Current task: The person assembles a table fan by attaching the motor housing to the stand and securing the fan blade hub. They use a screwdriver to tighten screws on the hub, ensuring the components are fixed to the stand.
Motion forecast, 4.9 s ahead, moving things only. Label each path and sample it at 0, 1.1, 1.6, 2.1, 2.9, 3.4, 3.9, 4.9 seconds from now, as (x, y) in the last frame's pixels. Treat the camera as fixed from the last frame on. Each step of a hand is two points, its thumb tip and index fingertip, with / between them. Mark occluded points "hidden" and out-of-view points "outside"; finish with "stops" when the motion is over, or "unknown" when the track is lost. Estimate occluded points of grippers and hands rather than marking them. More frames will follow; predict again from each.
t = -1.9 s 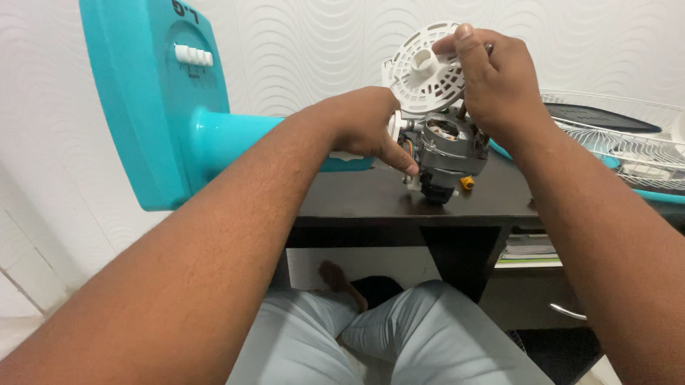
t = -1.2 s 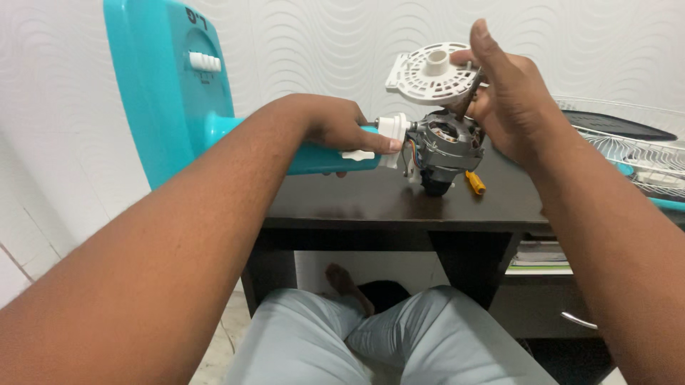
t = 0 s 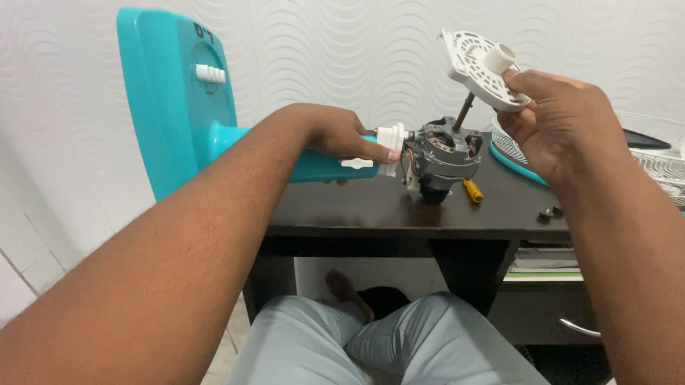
teal fan stand with motor: (230, 139) (229, 137) (228, 138) (228, 138) (239, 146) (239, 150) (233, 150) (217, 139)
white slotted motor cover: (487, 70) (462, 100) (454, 120) (453, 134) (460, 154) (459, 159) (458, 159) (449, 155)
left hand: (396, 164)/(354, 158) (399, 162)/(356, 154) (398, 164)/(356, 155) (399, 163)/(355, 157) (395, 183)/(360, 153) (394, 186)/(361, 150) (382, 189)/(368, 171) (375, 180)/(384, 179)
right hand: (513, 71)/(513, 82) (490, 101)/(505, 108) (490, 114)/(499, 115) (518, 125)/(506, 126) (444, 209)/(472, 117) (438, 212)/(476, 123) (440, 217)/(473, 122) (433, 202)/(456, 121)

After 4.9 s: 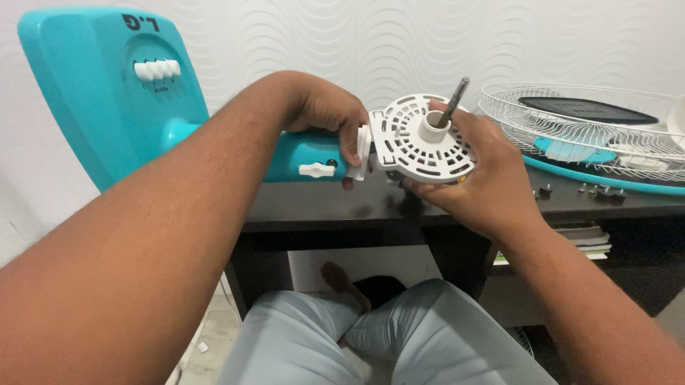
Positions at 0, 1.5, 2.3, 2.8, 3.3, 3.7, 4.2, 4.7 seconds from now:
teal fan stand with motor: (184, 135) (198, 142) stops
left hand: (353, 167)/(364, 166) (388, 190)/(376, 167) (396, 174)/(376, 166) (397, 171)/(376, 160) (396, 172)/(374, 162) (397, 172)/(375, 160) (396, 170)/(379, 163) (396, 172)/(380, 164)
right hand: (414, 186)/(431, 101) (416, 177)/(461, 104) (414, 184)/(455, 107) (419, 178)/(459, 102) (419, 179)/(471, 97) (418, 185)/(477, 88) (648, 125)/(638, 134) (648, 190)/(662, 184)

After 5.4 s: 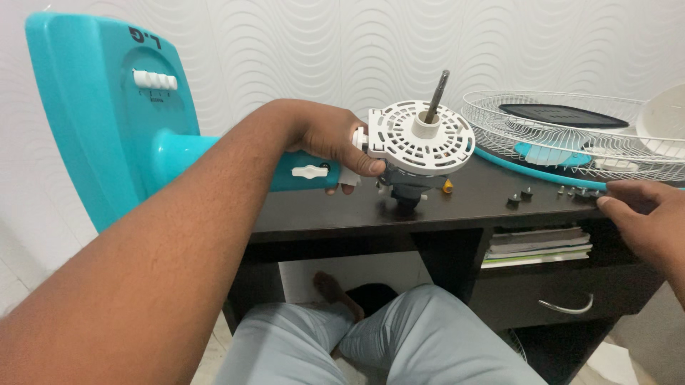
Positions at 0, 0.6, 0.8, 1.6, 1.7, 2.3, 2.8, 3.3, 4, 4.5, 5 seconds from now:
black knob screw: (600, 199) (595, 197) (594, 197) (492, 163) (489, 165) (476, 179) stops
yellow-handled screwdriver: (447, 186) (447, 186) (447, 186) (447, 186) (447, 186) (447, 186) (450, 185) (462, 182) stops
right hand: (604, 205)/(618, 189) (597, 200)/(606, 192) (599, 201)/(607, 196) (498, 165)/(505, 159) (484, 170)/(490, 164) (474, 159)/(478, 151) (427, 151)/(418, 136) (465, 141)/(461, 127) (490, 154)/(482, 157) (476, 178)/(478, 172) (480, 166)/(485, 171)

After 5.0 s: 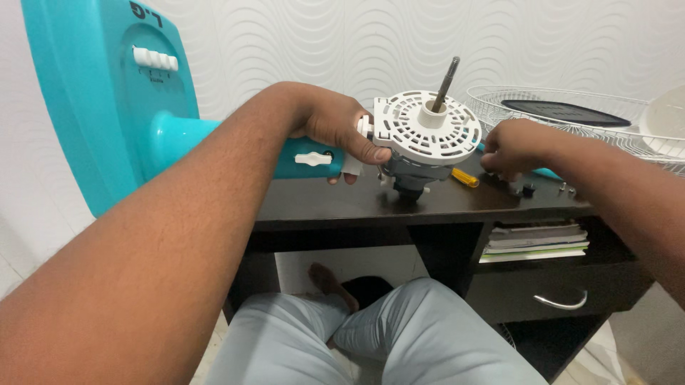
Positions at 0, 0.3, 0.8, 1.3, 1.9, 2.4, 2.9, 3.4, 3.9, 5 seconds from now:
right hand: (483, 161)/(488, 166) (481, 165)/(484, 169) (487, 158)/(483, 154) (487, 170)/(484, 167) (485, 173)/(484, 172) (488, 172)/(488, 170) (487, 177)/(488, 176) (489, 178)/(492, 177) (487, 174)/(479, 169) (580, 68)/(575, 79)

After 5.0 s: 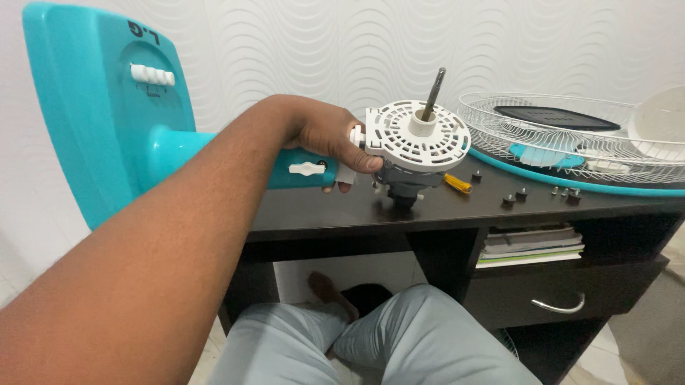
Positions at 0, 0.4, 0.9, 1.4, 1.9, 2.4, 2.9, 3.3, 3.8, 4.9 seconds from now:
small silver screw: hidden hidden hidden hidden hidden hidden (589, 194) (599, 169) (476, 122) (436, 133)
right hand: (565, 77)/(561, 87) (602, 76)/(594, 82) (627, 105)/(618, 107) (612, 180)/(608, 173) (589, 199)/(579, 188) (593, 197)/(590, 191) (599, 200)/(606, 199) (607, 172)/(610, 176) (493, 127)/(487, 124) (447, 135)/(451, 129)

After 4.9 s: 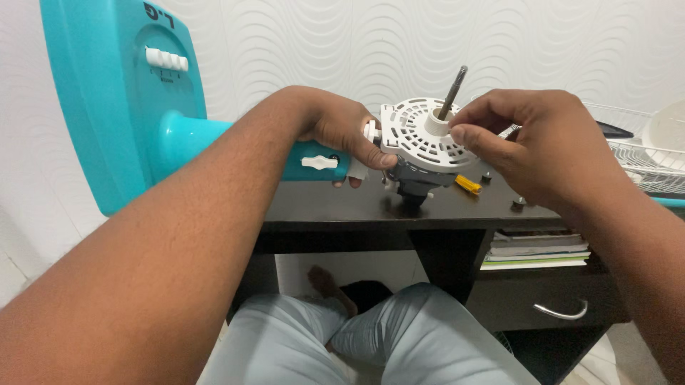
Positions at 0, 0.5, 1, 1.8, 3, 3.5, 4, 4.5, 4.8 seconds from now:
small silver screw: (449, 130) (464, 132) (459, 139) (439, 142) (432, 147) (435, 144) (440, 142) (428, 146) (436, 142)
right hand: (461, 133)/(465, 128) (471, 137)/(473, 138) (465, 146)/(469, 137) (445, 148)/(443, 134) (440, 151)/(443, 140) (443, 147)/(453, 139) (449, 140)/(461, 132) (439, 145)/(456, 141) (447, 143)/(451, 134)

